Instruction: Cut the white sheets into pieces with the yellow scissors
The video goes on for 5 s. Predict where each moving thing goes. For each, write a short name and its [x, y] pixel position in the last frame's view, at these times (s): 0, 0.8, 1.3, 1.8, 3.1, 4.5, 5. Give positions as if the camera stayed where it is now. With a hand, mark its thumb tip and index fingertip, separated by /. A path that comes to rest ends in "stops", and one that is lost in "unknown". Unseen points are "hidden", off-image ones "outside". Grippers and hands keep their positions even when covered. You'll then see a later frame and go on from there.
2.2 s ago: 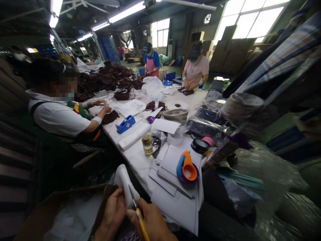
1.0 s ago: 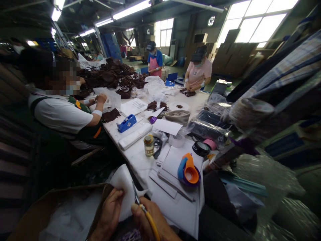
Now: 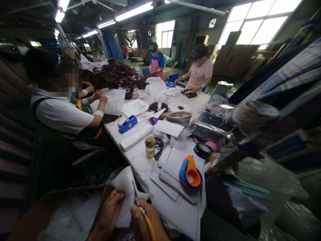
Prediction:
yellow-handled scissors: [142, 212] [141, 212] [142, 210] hidden [142, 207] [161, 200] [158, 195]
stack of white foam sheets: [125, 193] [123, 199] [123, 201] [123, 202] [125, 201] [141, 208] [144, 199]
left hand: [126, 193]/[125, 192] [125, 198]/[124, 195] [123, 201]/[124, 198] [123, 201]/[123, 200] [126, 203]/[126, 198] [139, 209]/[140, 197] [143, 194]/[146, 187]

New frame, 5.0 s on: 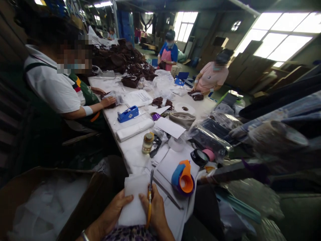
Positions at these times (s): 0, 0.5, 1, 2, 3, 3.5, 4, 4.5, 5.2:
yellow-handled scissors: [150, 197] [144, 183] [139, 183] [135, 197] [148, 166] [143, 166] [142, 167] [143, 160] [140, 168]
stack of white foam sheets: [134, 199] [129, 187] [126, 182] [126, 186] [131, 171] [129, 171] [130, 171] [134, 171] [126, 175]
left hand: [135, 195]/[138, 185] [130, 179]/[125, 165] [129, 174]/[131, 166] [125, 177]/[131, 179] unknown
right hand: [142, 195]/[145, 190] [142, 179]/[143, 176] [142, 183]/[138, 179] [138, 199]/[137, 196] [141, 164]/[145, 163] [136, 165]/[139, 165] [137, 167]/[139, 162] [144, 160]/[142, 156] [135, 168]/[137, 164]

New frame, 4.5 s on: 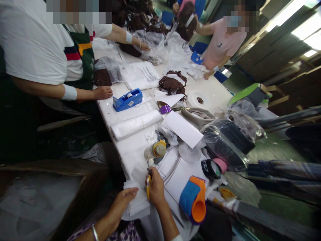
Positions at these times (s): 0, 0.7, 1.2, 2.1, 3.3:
yellow-handled scissors: [149, 179] [148, 205] outside outside outside
stack of white foam sheets: [136, 198] [127, 218] [136, 232] [136, 238] outside
left hand: [138, 192]/[138, 190] [129, 207]/[132, 201] [136, 220]/[139, 209] [134, 229]/[141, 212] outside
right hand: [149, 180]/[147, 173] [139, 207]/[143, 196] [162, 239]/[159, 223] outside outside

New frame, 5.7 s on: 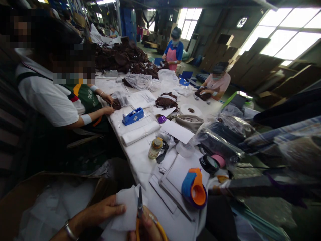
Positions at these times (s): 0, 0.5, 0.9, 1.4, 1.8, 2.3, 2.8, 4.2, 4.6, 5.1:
yellow-handled scissors: [142, 216] [143, 199] [144, 189] [144, 179] [149, 163] [150, 180] [163, 192] [167, 186] [164, 189] [162, 195]
stack of white foam sheets: [125, 210] [128, 206] [130, 196] [131, 187] [125, 183] [133, 191] [143, 204] [140, 204] [142, 207] [147, 208]
left hand: [127, 208]/[134, 208] [128, 200]/[134, 204] unknown

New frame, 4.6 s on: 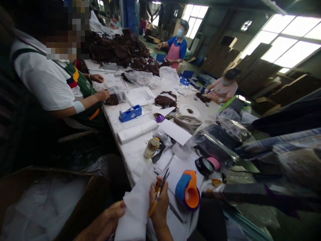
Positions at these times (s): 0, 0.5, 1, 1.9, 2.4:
yellow-handled scissors: [158, 192] [156, 199] [153, 204] [138, 215] [155, 217]
stack of white foam sheets: [134, 211] [139, 213] [131, 208] [132, 204] [128, 199]
left hand: [126, 210]/[137, 199] [136, 219]/[147, 205] [135, 191]/[138, 201] [137, 197]/[140, 202] [128, 188]/[133, 188]
right hand: [154, 185]/[158, 180] [156, 190]/[156, 183] [153, 199]/[150, 191] [138, 211]/[133, 205] [160, 211]/[146, 225]

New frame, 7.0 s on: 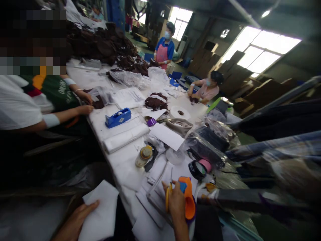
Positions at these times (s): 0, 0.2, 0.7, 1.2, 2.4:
yellow-handled scissors: [169, 191] [166, 180] [165, 184] stops
stack of white foam sheets: [100, 211] [98, 208] [104, 216] [106, 210] [112, 204]
left hand: [100, 201]/[105, 201] [100, 195]/[107, 194] [110, 202]/[109, 209] [101, 207]/[97, 186] [112, 196]/[112, 190]
right hand: [166, 184]/[172, 183] [168, 175]/[175, 176] [127, 190]/[132, 181] [141, 189]/[139, 186] [119, 204]/[125, 188]

